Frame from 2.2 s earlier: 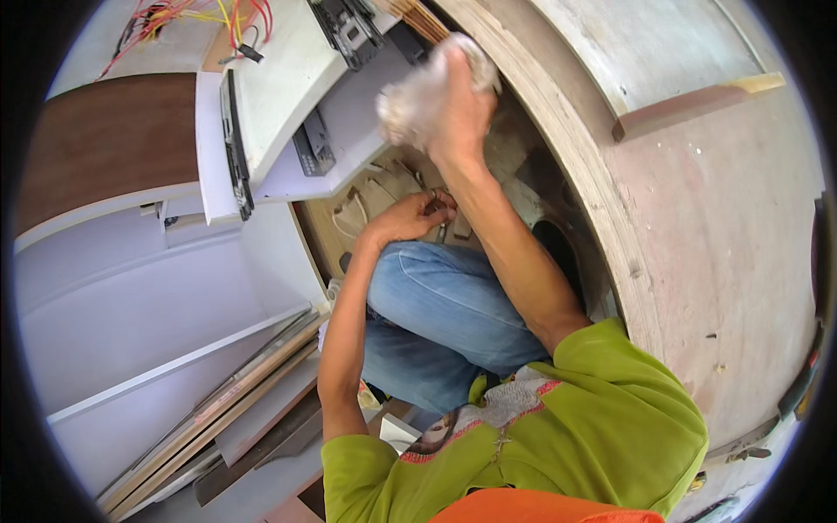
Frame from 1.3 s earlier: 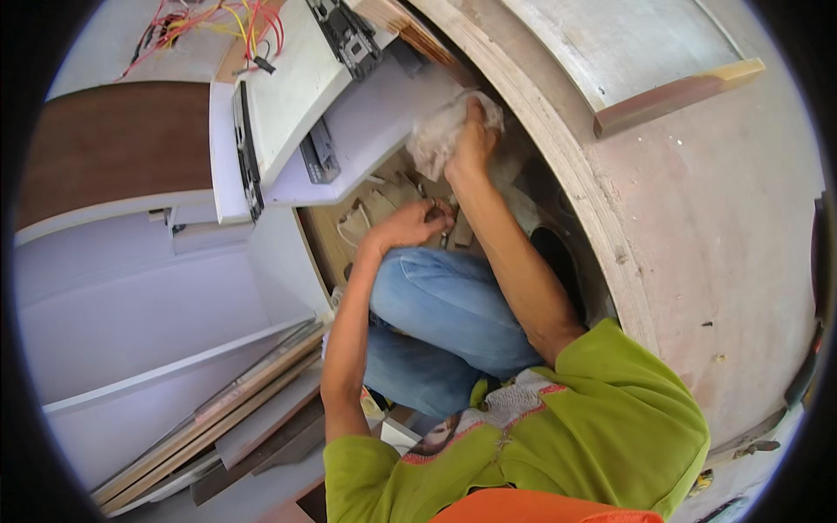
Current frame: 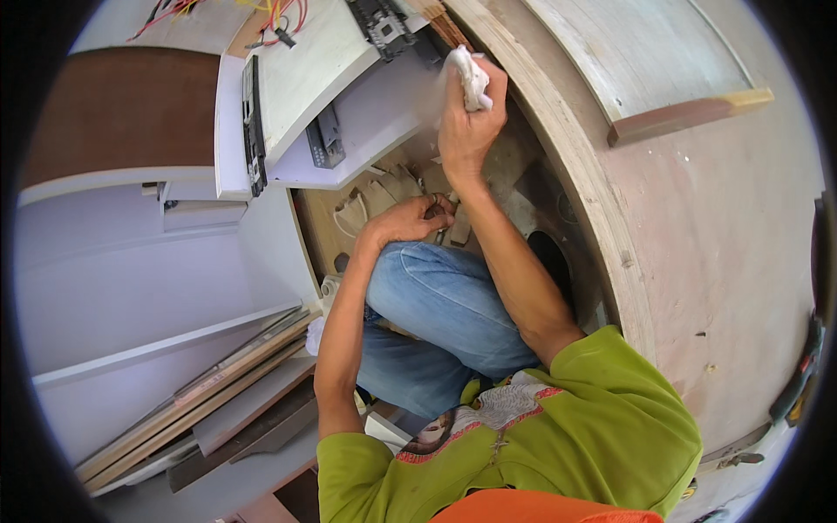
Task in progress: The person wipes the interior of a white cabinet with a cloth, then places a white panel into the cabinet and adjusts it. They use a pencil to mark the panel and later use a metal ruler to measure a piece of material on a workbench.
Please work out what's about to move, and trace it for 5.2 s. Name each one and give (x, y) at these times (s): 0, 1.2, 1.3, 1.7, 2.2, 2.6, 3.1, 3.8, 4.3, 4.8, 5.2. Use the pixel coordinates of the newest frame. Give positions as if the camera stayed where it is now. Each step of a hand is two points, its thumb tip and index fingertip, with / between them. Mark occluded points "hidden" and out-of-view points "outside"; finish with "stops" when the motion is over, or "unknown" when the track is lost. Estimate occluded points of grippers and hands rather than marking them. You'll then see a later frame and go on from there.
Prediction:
crumpled white cloth: (464, 81) (470, 123) (462, 122) (453, 129) (467, 92) (474, 87) (476, 90) (482, 96) (475, 111) (484, 108) (480, 121)
left hand: (451, 222)/(446, 213) (427, 141)/(426, 130) (444, 139)/(438, 120) (447, 87)/(445, 83) (462, 36)/(440, 43) (460, 31)/(441, 42) (458, 36)/(439, 57) (471, 35)/(450, 56) (475, 68)/(450, 72) (482, 58)/(456, 71) (479, 69)/(455, 80)
right hand: (454, 65)/(465, 62) (460, 111)/(480, 102) (447, 122)/(468, 105) (496, 136)/(491, 113) (493, 110)/(487, 98) (496, 107)/(491, 93) (496, 113)/(490, 103) (494, 115)/(487, 107) (486, 127)/(474, 117) (496, 127)/(485, 118) (491, 132)/(476, 128)

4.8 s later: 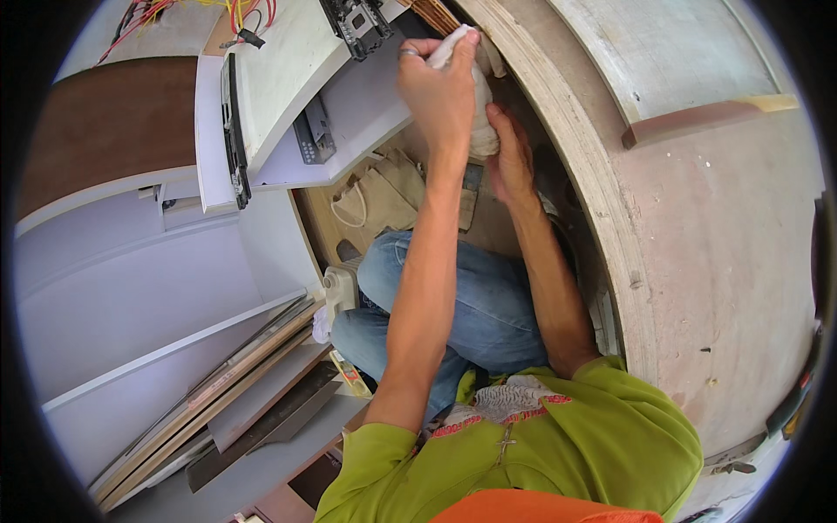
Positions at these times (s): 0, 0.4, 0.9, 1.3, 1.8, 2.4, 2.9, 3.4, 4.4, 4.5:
crumpled white cloth: (479, 98) (476, 111) (467, 107) (417, 175) (468, 132) (477, 88) (473, 78) (491, 91) hidden hidden
left hand: (475, 42)/(446, 57) (473, 53)/(447, 66) (476, 98)/(453, 102) (435, 140)/(416, 137) (477, 94)/(463, 84) (482, 86)/(468, 82) (476, 76)/(460, 66) (484, 96)/(476, 86) (486, 93)/(483, 87) (490, 98)/(487, 92)
right hand: (494, 115)/(481, 104) (489, 120)/(473, 116) (468, 144)/(456, 139) (469, 113)/(483, 79) (484, 106)/(498, 91) (491, 99)/(491, 80) (480, 91)/(485, 72) (480, 97)/(490, 80) stops

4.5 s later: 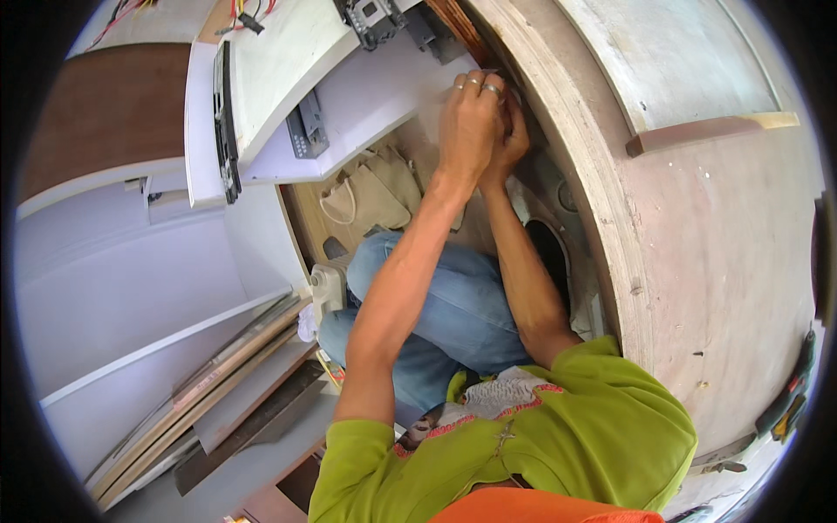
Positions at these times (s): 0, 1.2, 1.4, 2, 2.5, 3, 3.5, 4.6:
crumpled white cloth: hidden (447, 145) (446, 176) (443, 167) (429, 186) (447, 162) (447, 169) (421, 179)
left hand: (497, 94)/(495, 88) (442, 138)/(425, 135) (444, 141)/(427, 137) (440, 145)/(425, 142) (432, 149)/(422, 135) (434, 146)/(423, 129) (433, 149)/(425, 133) (428, 144)/(416, 139)
right hand: (489, 99)/(497, 80) (495, 65)/(498, 57) (489, 64)/(490, 54) (496, 75)/(495, 70) (449, 25)/(458, 8) (465, 16)/(448, 7) (462, 26)/(450, 6) (449, 67)/(438, 54)

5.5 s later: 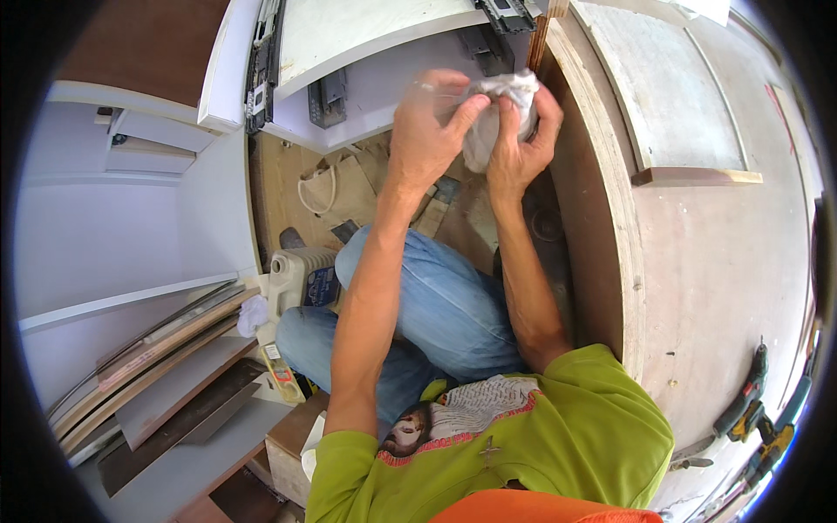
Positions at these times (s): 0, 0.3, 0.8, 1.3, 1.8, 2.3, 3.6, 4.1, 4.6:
crumpled white cloth: (494, 115) (507, 84) (506, 97) (511, 77) (508, 91) (507, 107) (549, 80) (544, 92) (547, 97)
left hand: (480, 100)/(461, 84) (454, 97)/(440, 87) (445, 110)/(437, 105) (462, 117)/(454, 111) (464, 119)/(459, 117) (510, 119)/(496, 106) (536, 53)/(518, 48) (528, 50)/(515, 54) (539, 56)/(515, 54)
right hand: (504, 100)/(526, 86) (515, 75)/(532, 62) (521, 79)/(539, 63) (530, 65)/(548, 51) (525, 69)/(546, 59) (499, 115)/(522, 91) (514, 170)/(526, 153) (507, 168)/(518, 150) (510, 170)/(518, 152)

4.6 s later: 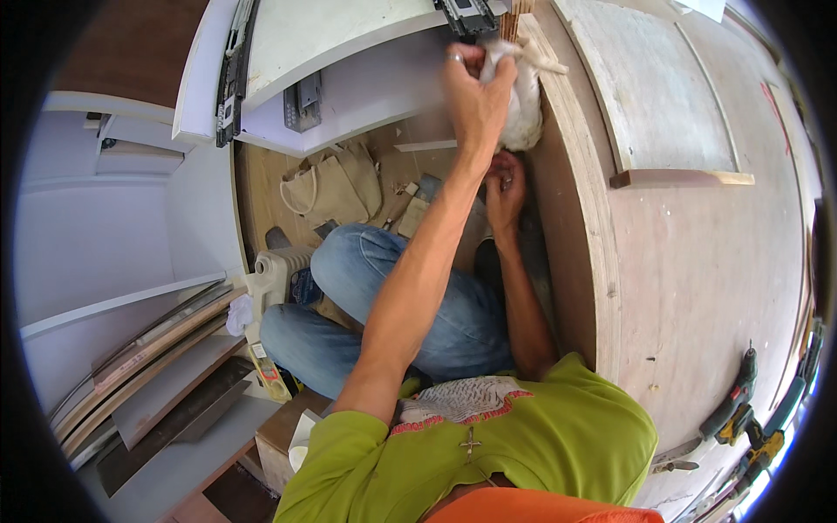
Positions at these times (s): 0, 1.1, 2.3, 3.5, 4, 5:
crumpled white cloth: (521, 97) (525, 79) (466, 164) (460, 94) (471, 130) (467, 127)
left hand: (512, 55)/(487, 54) (510, 47)/(488, 55) (476, 134)/(469, 126) (415, 97)/(419, 87) (414, 95)/(418, 85) (408, 94)/(412, 82)
right hand: (488, 169)/(496, 151) (487, 172)/(493, 157) (483, 162)/(482, 142) (482, 99)/(486, 85) (494, 113)/(502, 96) (486, 123)/(491, 112)

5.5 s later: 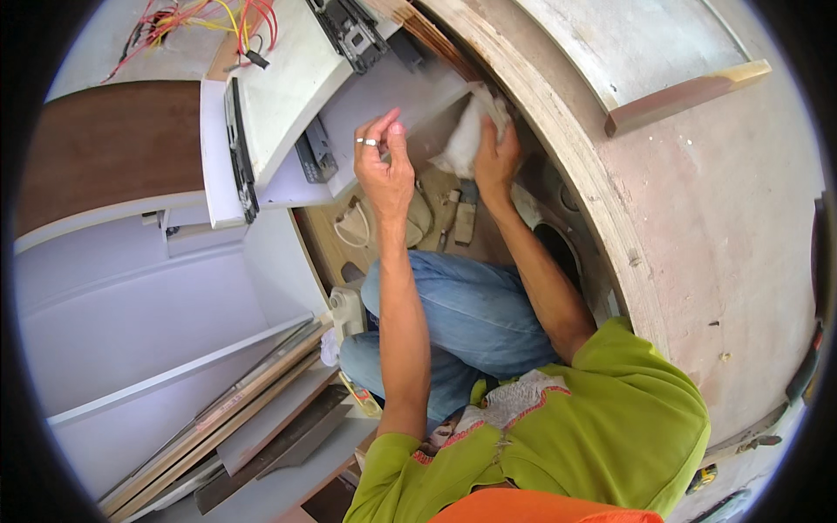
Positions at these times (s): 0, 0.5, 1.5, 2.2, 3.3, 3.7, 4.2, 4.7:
crumpled white cloth: (469, 131) (421, 68) (446, 92) (458, 130) (520, 174) (515, 177) (503, 131) (494, 172)
left hand: (399, 125)/(400, 113) (389, 122)/(388, 110) (368, 129)/(370, 116) (379, 116)/(377, 101) (499, 63)/(450, 36) (543, 119)/(521, 80) (441, 203)/(440, 172) (311, 179)/(289, 187)
right hand: (487, 111)/(491, 98) (451, 60)/(457, 33) (455, 93)/(454, 62) (464, 110)/(466, 84) (514, 164)/(514, 155) (510, 168)/(510, 157) (502, 110)/(501, 91) (494, 160)/(493, 148)

